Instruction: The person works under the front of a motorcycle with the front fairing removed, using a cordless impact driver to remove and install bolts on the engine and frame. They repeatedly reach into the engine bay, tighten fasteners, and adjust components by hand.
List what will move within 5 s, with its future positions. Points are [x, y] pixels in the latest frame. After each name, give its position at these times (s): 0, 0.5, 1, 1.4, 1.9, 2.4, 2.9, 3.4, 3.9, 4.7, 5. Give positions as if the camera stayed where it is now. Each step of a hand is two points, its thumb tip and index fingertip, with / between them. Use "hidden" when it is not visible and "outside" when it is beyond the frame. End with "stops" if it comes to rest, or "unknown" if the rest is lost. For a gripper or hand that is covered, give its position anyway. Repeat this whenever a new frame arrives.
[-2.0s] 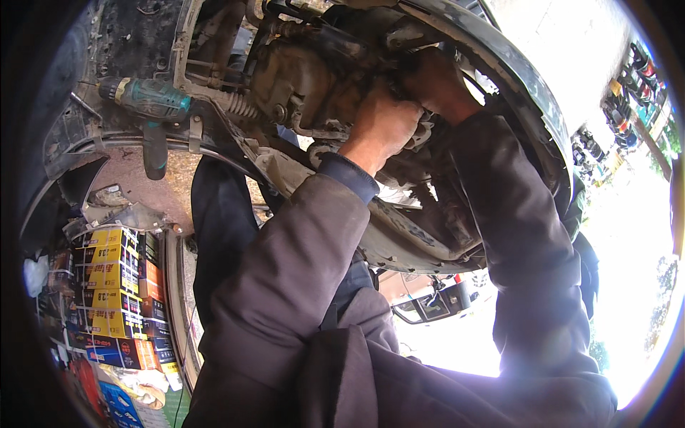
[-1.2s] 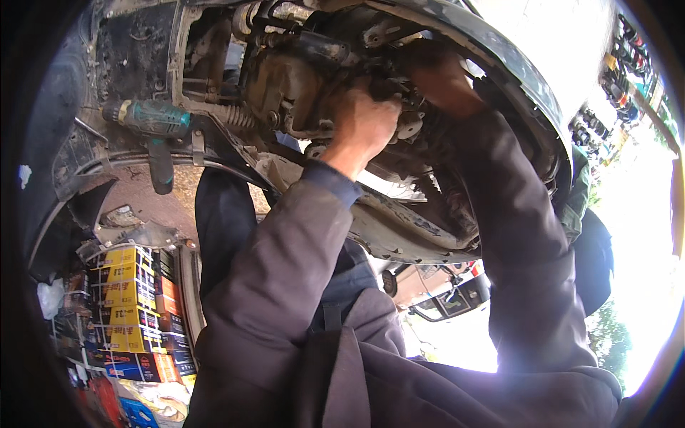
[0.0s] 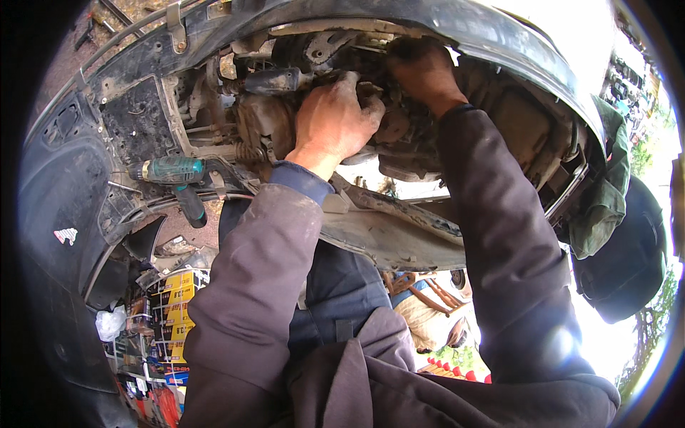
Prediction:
left hand: [372, 104]/[352, 82] [378, 102]/[359, 81] [376, 71]/[367, 57] [380, 83]/[365, 67] [378, 83]/[362, 65] [357, 115]/[352, 91] [334, 122]/[327, 103] [303, 92]/[282, 66] [313, 85]/[293, 63] [241, 154]/[222, 134] [256, 124]/[242, 101]
right hand: [389, 55]/[394, 51] [393, 59]/[398, 53] [382, 59]/[388, 54] [383, 55]/[388, 48] [379, 58]/[385, 46] [378, 58]/[390, 31] [351, 56]/[355, 37] [357, 54]/[358, 41] [353, 55]/[355, 33] [342, 73]/[346, 61] [328, 83]/[330, 62]

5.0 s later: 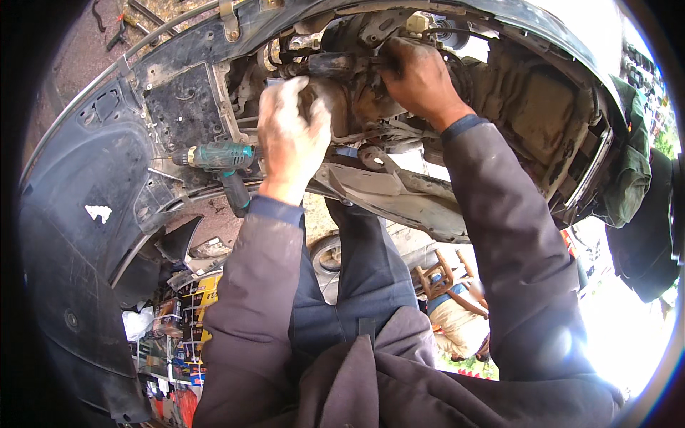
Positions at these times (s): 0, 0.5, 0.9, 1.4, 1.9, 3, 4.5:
teal cordless drill driver: [222, 159] [222, 159] [228, 157] [270, 182] [279, 195] [502, 201] [501, 135]
left hand: [315, 101]/[302, 79] [255, 148]/[234, 138] [197, 142]/[198, 150] [192, 162]/[202, 166] [156, 129]/[148, 119] [370, 93]/[376, 93] [379, 90]/[380, 87]
right hand: [379, 68]/[379, 50] [334, 138]/[336, 132] [243, 204]/[255, 182] [261, 215]/[261, 187] [272, 231]/[271, 205] [490, 221]/[492, 188] [485, 172]/[485, 146]

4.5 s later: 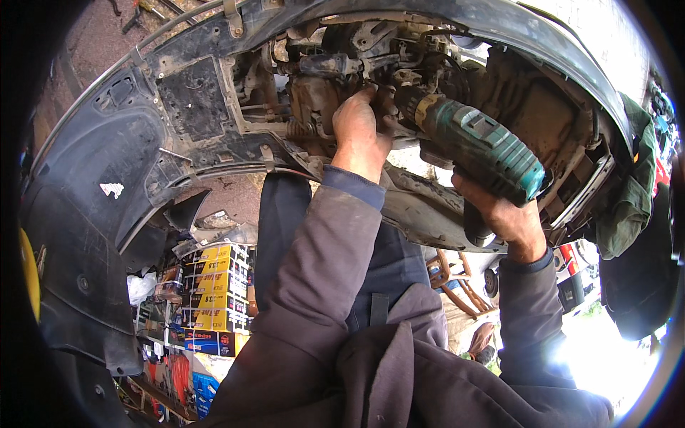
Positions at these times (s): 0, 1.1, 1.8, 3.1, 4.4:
teal cordless drill driver: [478, 148] [491, 132] [489, 144] [485, 150] [486, 140]
left hand: [371, 90]/[373, 86] [360, 83]/[370, 59] [357, 81]/[367, 72] [341, 72]/[367, 56] [345, 75]/[371, 68]
right hand: [458, 182]/[463, 156] [478, 166]/[471, 137] [480, 176]/[465, 166] [472, 176]/[470, 149] [475, 172]/[473, 146]

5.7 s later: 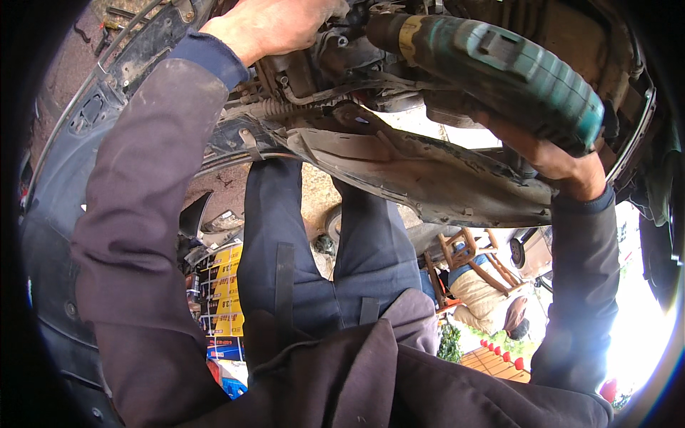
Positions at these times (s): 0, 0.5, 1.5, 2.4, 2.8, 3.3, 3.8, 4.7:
teal cordless drill driver: [503, 77] [495, 82] [516, 102] [476, 117] [542, 143] [532, 120] [529, 115] [514, 64]
left hand: [310, 23]/[332, 12] [311, 24]/[334, 13] [161, 131]/[152, 132] [145, 107]/[142, 106] [319, 4]/outside [357, 0]/outside [364, 3]/outside outside
right hand: [483, 123]/[479, 98] [495, 121]/[480, 92] [512, 139]/[508, 111] [472, 147]/[473, 104] [517, 181]/[526, 132] [505, 160]/[523, 128] [507, 155]/[527, 119] [485, 103]/[487, 72]

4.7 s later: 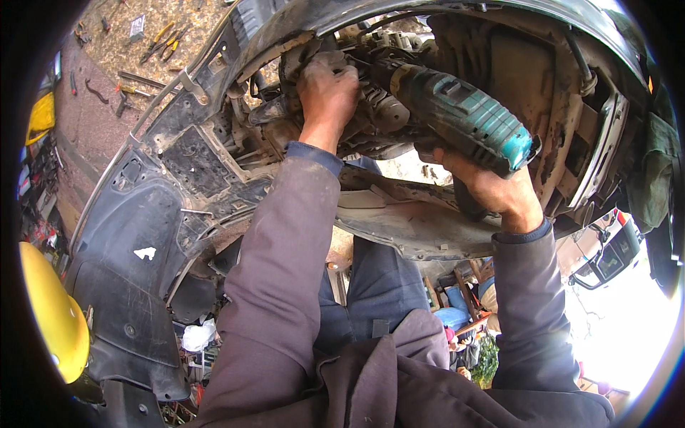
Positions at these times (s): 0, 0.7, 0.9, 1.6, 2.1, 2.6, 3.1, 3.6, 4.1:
teal cordless drill driver: [462, 114] [458, 102] [461, 94] [460, 76] [458, 73] [449, 79] [449, 71] [427, 147] [428, 148]
left hand: [349, 67]/[338, 58] [344, 67]/[332, 60] [347, 70]/[339, 66] [357, 75]/[350, 82] [357, 74]/[349, 83] [355, 72]/[347, 76] [294, 107]/[274, 90] [296, 100]/[269, 87] [260, 125]/[250, 122]
right hand: [440, 156]/[441, 128] [432, 141]/[435, 116] [436, 137]/[437, 110] [445, 126]/[439, 93] [442, 119]/[436, 87] [442, 115]/[433, 87] [434, 116]/[428, 82] [425, 189]/[419, 161] [428, 188]/[417, 164]

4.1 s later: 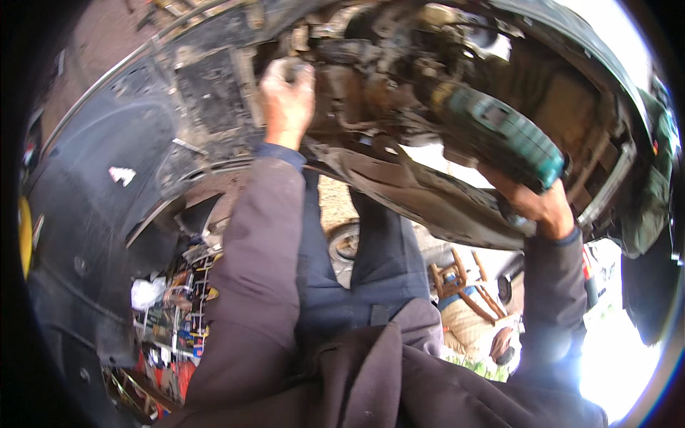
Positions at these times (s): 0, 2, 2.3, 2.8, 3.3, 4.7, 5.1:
teal cordless drill driver: [499, 134] [247, 135] stops
left hand: [312, 68]/[299, 62] [316, 152]/[316, 158] [323, 171]/[322, 173] [315, 167]/[316, 171] [321, 154]/[323, 158] [351, 130]/[345, 138] [350, 123]/[344, 131]
right hand: [483, 171]/[481, 146] [366, 130]/[367, 133] [396, 114]/[397, 112] [395, 113]/[398, 114] [391, 113]/[399, 115] [400, 83]/[407, 75] [398, 84]/[407, 69]

